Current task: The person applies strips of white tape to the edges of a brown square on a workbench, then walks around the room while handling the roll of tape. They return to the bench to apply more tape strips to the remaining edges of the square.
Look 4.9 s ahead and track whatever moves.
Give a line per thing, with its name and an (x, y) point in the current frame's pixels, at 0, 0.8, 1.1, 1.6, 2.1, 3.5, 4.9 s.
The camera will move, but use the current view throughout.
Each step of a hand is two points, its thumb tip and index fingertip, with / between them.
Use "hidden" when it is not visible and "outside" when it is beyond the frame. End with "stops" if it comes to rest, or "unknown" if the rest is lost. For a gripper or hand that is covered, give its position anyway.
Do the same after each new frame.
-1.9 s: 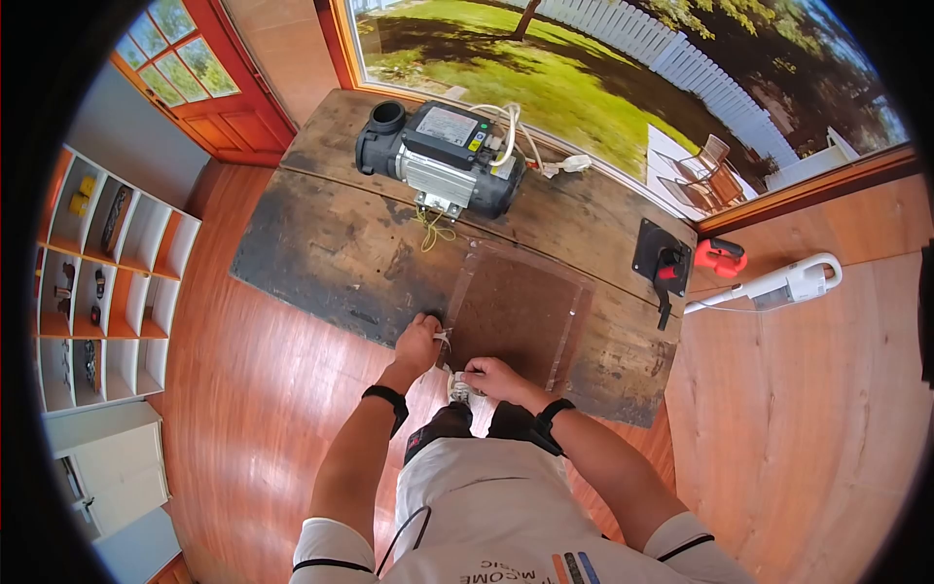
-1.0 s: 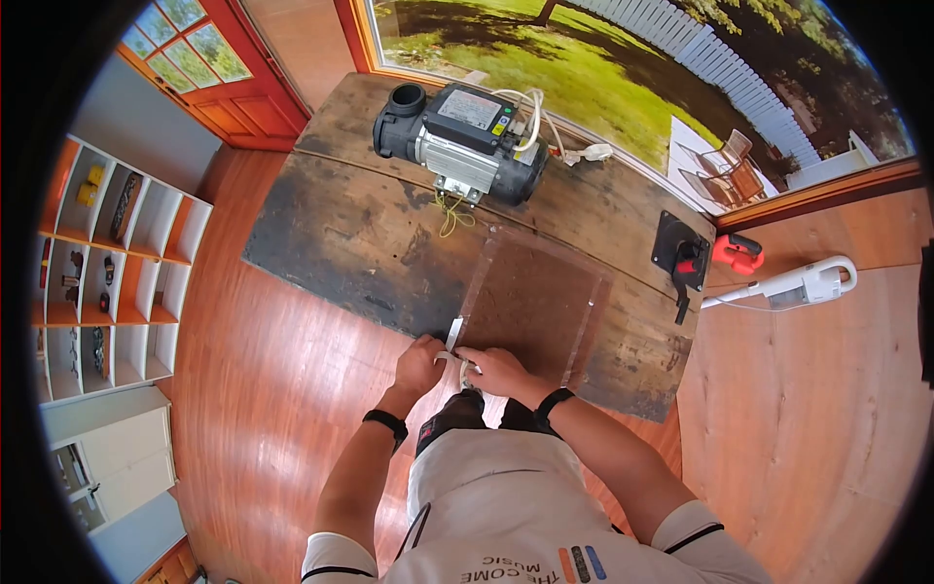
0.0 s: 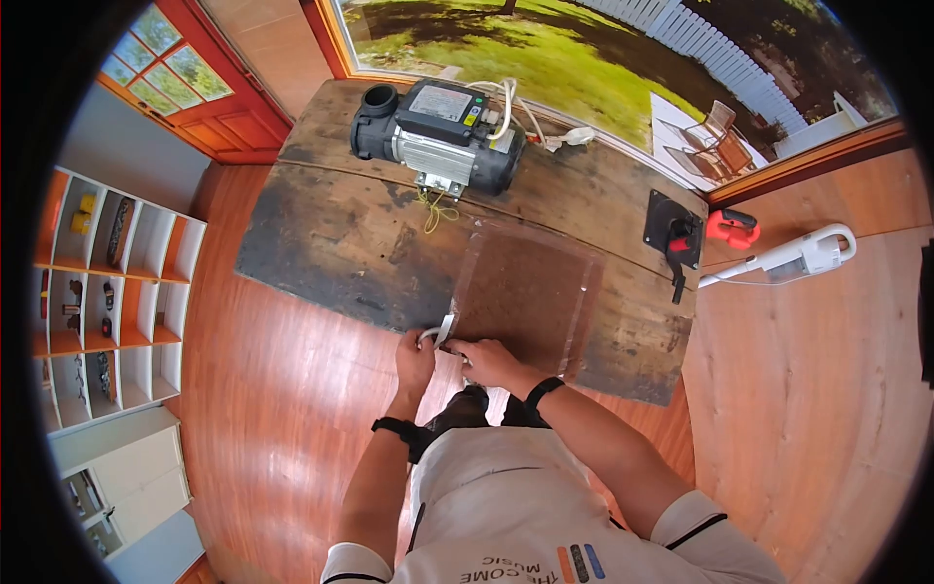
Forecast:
white tape backing strip: (441, 330) (398, 320) (424, 339) (434, 355) (407, 347) (456, 302) (458, 301)
left hand: (426, 335)/(426, 336) (392, 330)/(390, 332) (414, 348)/(415, 347) (431, 350)/(436, 354) (408, 349)/(407, 342) (443, 322)/(448, 312) (443, 318)/(446, 310)
right hand: (463, 367)/(448, 345) (463, 367)/(451, 336) (467, 367)/(450, 337) (463, 366)/(450, 336) (463, 367)/(450, 337) (461, 360)/(454, 328) (475, 347)/(457, 302)

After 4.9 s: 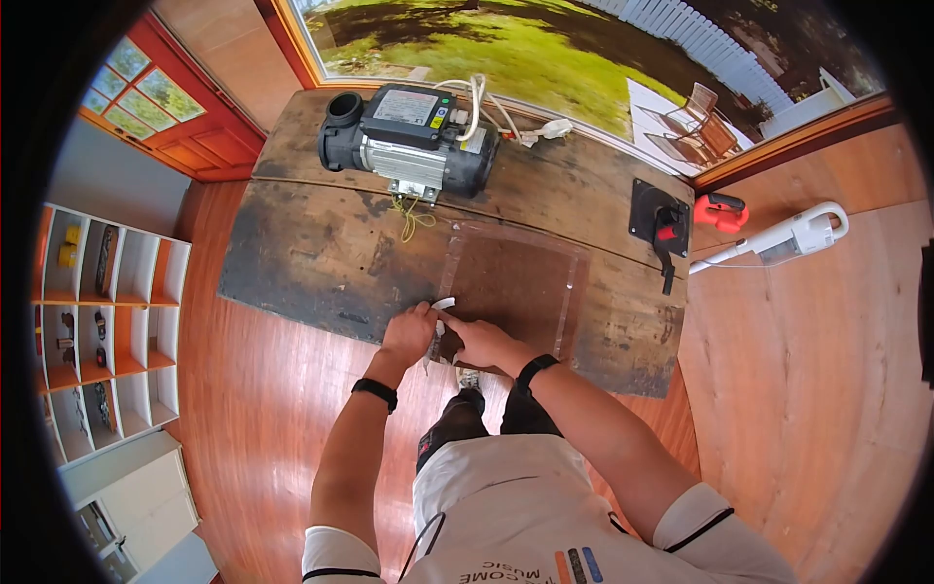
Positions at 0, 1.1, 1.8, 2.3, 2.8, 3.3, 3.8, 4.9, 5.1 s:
white tape backing strip: (441, 308) (438, 321) (415, 329) (438, 321) (445, 314) (439, 320) (419, 323) (432, 353) (408, 398)
left hand: (427, 327)/(430, 319) (427, 331)/(433, 321) (406, 347)/(411, 336) (427, 334)/(433, 322) (432, 332)/(436, 323) (426, 334)/(427, 324) (418, 342)/(421, 325) (415, 373)/(417, 367) (402, 419)/(402, 408)

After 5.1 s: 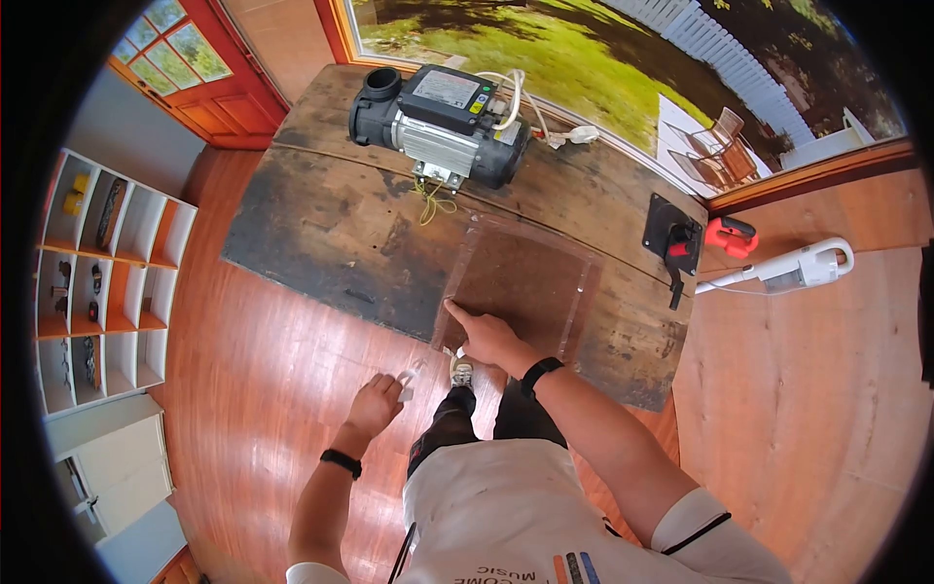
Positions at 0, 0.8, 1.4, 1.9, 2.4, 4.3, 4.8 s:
roll of white tape: (457, 358) (460, 354) (462, 352) (472, 360) (482, 424) hidden hidden
white tape backing strip: (407, 384) (439, 342) (438, 343) (418, 370) (439, 421) hidden hidden
left hand: (398, 405)/(400, 394) (445, 358)/(436, 351) (441, 362)/(439, 355) (428, 383)/(424, 385) (455, 439)/(445, 431) unknown
right hand: (470, 346)/(449, 301) (467, 343)/(448, 298) (470, 345)/(448, 300) (473, 364)/(471, 351) (495, 414)/(480, 404) unknown

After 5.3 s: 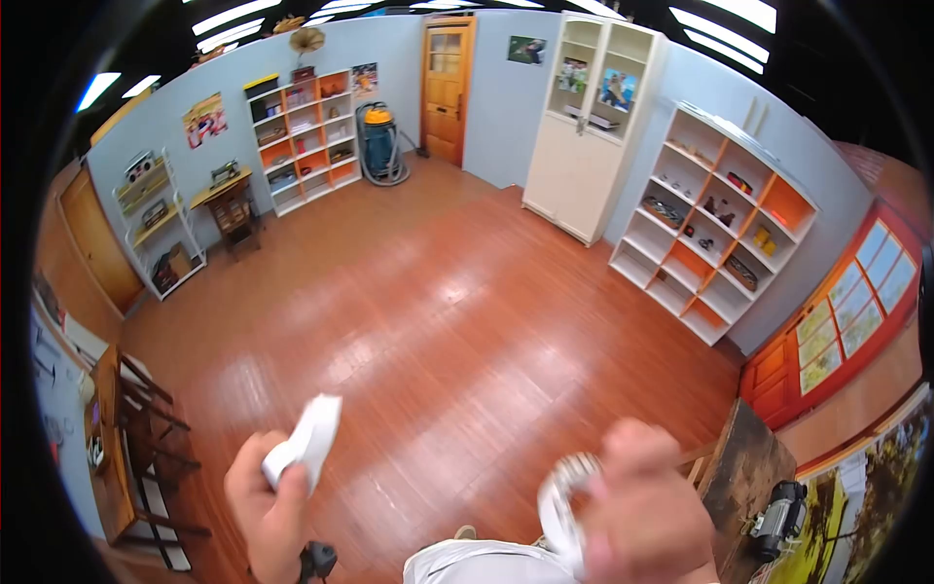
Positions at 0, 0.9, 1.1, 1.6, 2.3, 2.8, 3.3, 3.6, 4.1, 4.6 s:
roll of white tape: (566, 508) (430, 425) (418, 376) (361, 297) (274, 232) (259, 194) (232, 204) (213, 195) (192, 202) (181, 199)
white tape backing strip: (305, 442) (403, 409) (403, 359) (341, 288) (263, 227) (246, 190) (224, 203) (205, 199) (189, 204) (177, 201)
left hand: (298, 461)/(295, 463) (410, 415)/(404, 407) (404, 357)/(393, 361) (349, 292)/(346, 290) (262, 228)/(266, 228) (243, 187)/(244, 188) (220, 200)/(222, 202) (201, 201)/(202, 202) (189, 207)/(190, 208) (178, 202)/(176, 205)
right hand: (568, 556)/(584, 556) (411, 412)/(404, 411) (405, 365)/(400, 362) (350, 282)/(351, 284) (269, 221)/(268, 225) (254, 187)/(253, 192) (226, 205)/(224, 207) (208, 194)/(208, 197) (189, 202)/(188, 204) (177, 200)/(177, 202)

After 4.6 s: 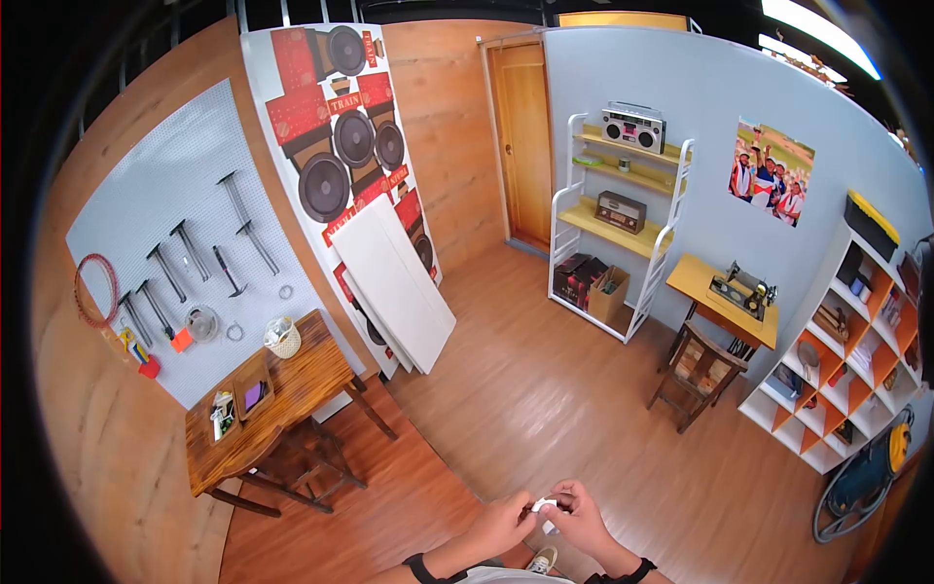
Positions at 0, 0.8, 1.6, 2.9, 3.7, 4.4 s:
roll of white tape: (550, 523) (596, 479) (576, 469) hidden (532, 456) (556, 392)
white tape backing strip: (543, 505) (596, 449) (575, 435) (556, 453) hidden hidden
left hand: (538, 517)/(531, 508) (592, 451)/(596, 438) (571, 438)/(570, 436) (560, 456)/(566, 448) (470, 411)/(470, 424) (490, 369)/(491, 376)
right hand: (547, 502)/(545, 498) (599, 446)/(587, 452) (577, 437)/(570, 431) (557, 459)/(548, 465) (532, 435)/(525, 432) (556, 375)/(550, 375)

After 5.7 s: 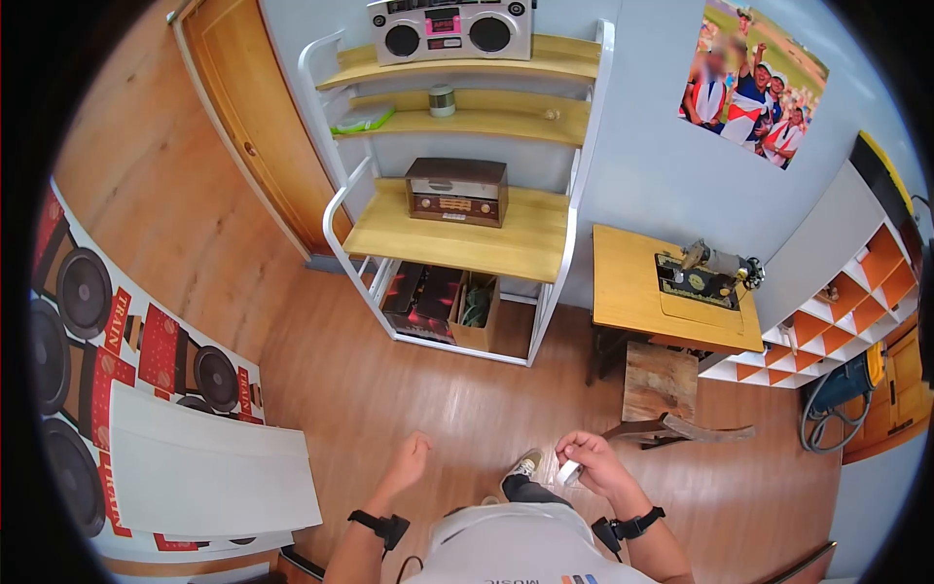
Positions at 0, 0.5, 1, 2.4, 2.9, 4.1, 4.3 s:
roll of white tape: (569, 472) (620, 407) (564, 410) hidden outside hidden hidden
left hand: (421, 438)/(427, 447) (448, 365)/(452, 369) (459, 300)/(451, 297) outside outside unknown
right hand: (566, 449)/(559, 450) (625, 385)/(622, 385) (582, 397)/(580, 396) outside outside unknown

